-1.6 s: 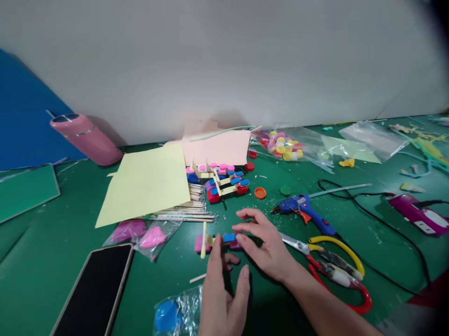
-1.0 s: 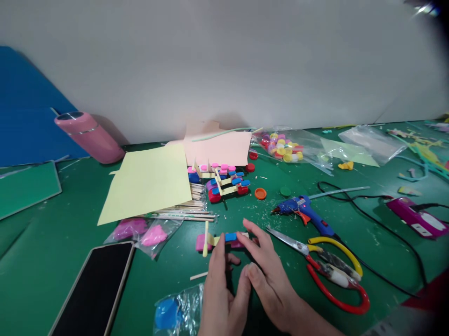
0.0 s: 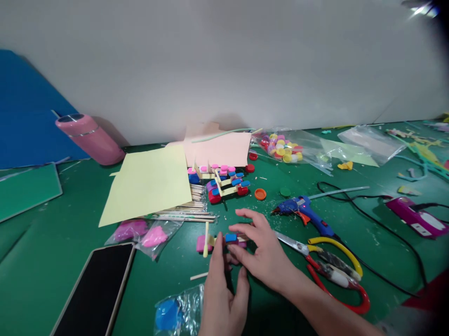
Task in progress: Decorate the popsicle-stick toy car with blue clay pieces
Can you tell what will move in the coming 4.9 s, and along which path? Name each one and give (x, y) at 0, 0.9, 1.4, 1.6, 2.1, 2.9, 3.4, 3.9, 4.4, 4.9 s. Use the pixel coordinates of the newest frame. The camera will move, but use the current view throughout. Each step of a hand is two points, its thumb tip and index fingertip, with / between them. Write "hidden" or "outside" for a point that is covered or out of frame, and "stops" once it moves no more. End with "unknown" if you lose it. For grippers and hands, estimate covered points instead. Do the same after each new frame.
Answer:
left hand: (238, 264)/(220, 236) (241, 266)/(230, 235) (242, 267)/(230, 234) (241, 267)/(230, 234) (239, 263)/(221, 236) (238, 263)/(222, 237) (238, 262)/(221, 237) (238, 262)/(224, 236) (237, 266)/(230, 235) (237, 266)/(233, 234)
right hand: (235, 246)/(229, 231) (234, 241)/(227, 234) (234, 241)/(226, 232) (234, 241)/(226, 232) (237, 236)/(229, 227) (231, 241)/(224, 233) (231, 244)/(225, 228) (237, 232)/(229, 220) (234, 246)/(227, 228) (234, 242)/(226, 233)

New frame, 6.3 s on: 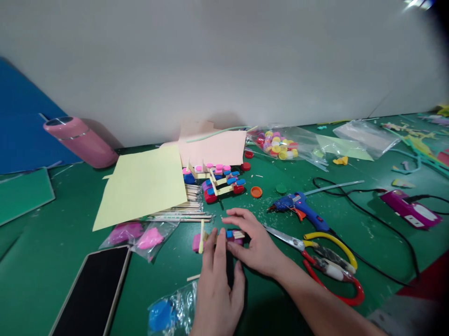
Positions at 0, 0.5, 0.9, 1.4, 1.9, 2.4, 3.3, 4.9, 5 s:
left hand: (234, 263)/(226, 230) (241, 273)/(231, 240) (253, 330)/(254, 307) (232, 319)/(231, 285) (231, 289)/(233, 256) (230, 284)/(237, 265) (230, 283)/(235, 269) outside outside
right hand: (231, 244)/(223, 222) (251, 234)/(243, 213) (257, 220)/(252, 210) (245, 235)/(239, 224) (237, 244)/(230, 235) (227, 247)/(222, 235) (243, 230)/(237, 216) (247, 242)/(247, 252) (242, 254)/(244, 266)

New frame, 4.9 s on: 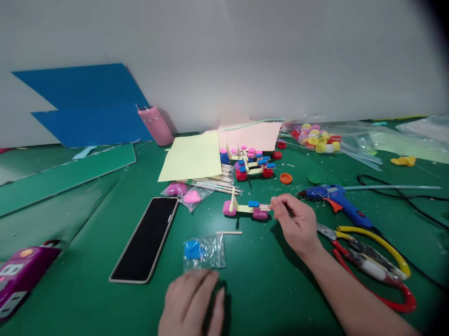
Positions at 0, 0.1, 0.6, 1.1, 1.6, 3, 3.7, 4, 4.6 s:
clear plastic bag of blue clay: (203, 251) (203, 251) (205, 247) (223, 248) (219, 260) (223, 244) stops
left hand: (211, 292)/(211, 270) (204, 286)/(201, 260) (196, 262)/(199, 253) (212, 269)/(217, 258) (222, 268)/(220, 246) (210, 245)/(212, 260) (210, 249)/(214, 265) (209, 245)/(215, 245) (211, 250)/(217, 244)
right hand: (272, 203)/(271, 213) (267, 210)/(267, 222) (240, 250)/(230, 243) (239, 249)/(230, 241) (238, 248)/(235, 253) (243, 242)/(232, 244) (244, 256)/(229, 244) (244, 261)/(226, 250) (240, 227)/(235, 238)

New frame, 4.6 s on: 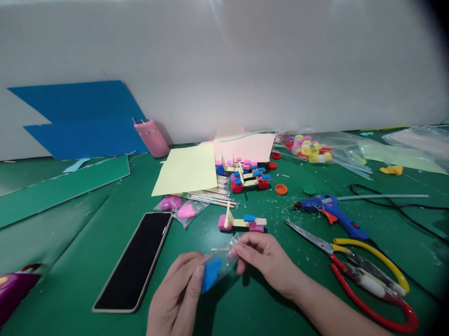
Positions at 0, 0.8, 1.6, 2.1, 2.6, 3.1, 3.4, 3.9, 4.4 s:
clear plastic bag of blue clay: (217, 268) (220, 263) (218, 260) (216, 260) (213, 254) (216, 258) (219, 264) (210, 263) (216, 268)
left hand: (205, 272)/(211, 265) (209, 251)/(211, 245) (204, 249)/(208, 245) (201, 249)/(203, 245) (198, 247)/(201, 240) (204, 247)/(206, 242) (209, 249)/(214, 246) (193, 242)/(200, 245) (206, 247)/(207, 256)
right hand: (235, 246)/(231, 257) (235, 257)/(226, 253) (240, 250)/(222, 256) (234, 264)/(228, 279) (234, 297)/(212, 268) (233, 281)/(220, 267) (237, 286)/(218, 272) (238, 276)/(218, 264) (238, 280)/(216, 273)

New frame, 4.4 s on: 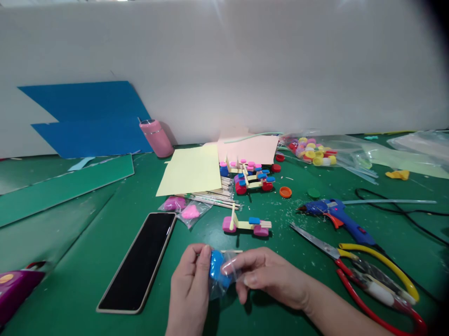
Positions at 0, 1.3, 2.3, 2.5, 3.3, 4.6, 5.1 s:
clear plastic bag of blue clay: (222, 271) (221, 252) (216, 251) (211, 253) (211, 245) (205, 261) (204, 262)
left hand: (212, 249)/(213, 258) (207, 255)/(198, 243) (206, 267)/(202, 286) (200, 274)/(202, 286) (198, 252)/(198, 260) (193, 247)/(195, 253) (190, 241)/(191, 247)
right hand: (245, 284)/(222, 275) (245, 241)/(237, 253) (239, 246)/(235, 255) (237, 247)/(232, 259) (233, 243)/(230, 258) (222, 259)/(225, 266) (221, 263)/(209, 263)

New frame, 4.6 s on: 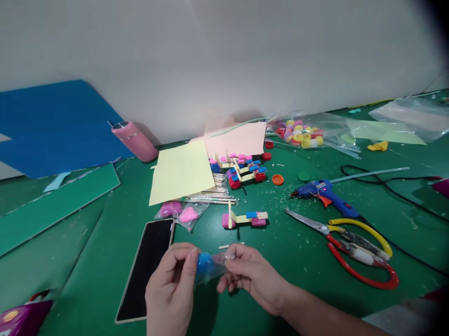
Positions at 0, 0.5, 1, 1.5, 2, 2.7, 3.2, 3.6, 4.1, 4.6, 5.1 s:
small piece of blue clay: hidden hidden hidden hidden hidden hidden hidden (235, 251) (243, 240) (232, 250) (246, 270)
left hand: (195, 255)/(198, 260) (192, 249)/(194, 253) (201, 251)/(202, 255) (198, 248)/(201, 247) (199, 247)/(200, 252) (202, 250)/(208, 255) (206, 250)/(205, 258) (206, 245)/(203, 252) (203, 253)/(195, 242) (241, 251)/(241, 243) (253, 264)/(255, 247)
right hand: (225, 260)/(229, 264) (224, 264)/(214, 264) (232, 269)/(213, 277) (230, 273)/(211, 279) (230, 273)/(217, 274) (236, 266)/(218, 273) (232, 267)/(222, 268) (236, 256)/(238, 252) (257, 242)/(245, 236) (260, 253)/(242, 250) (252, 271)/(244, 235)

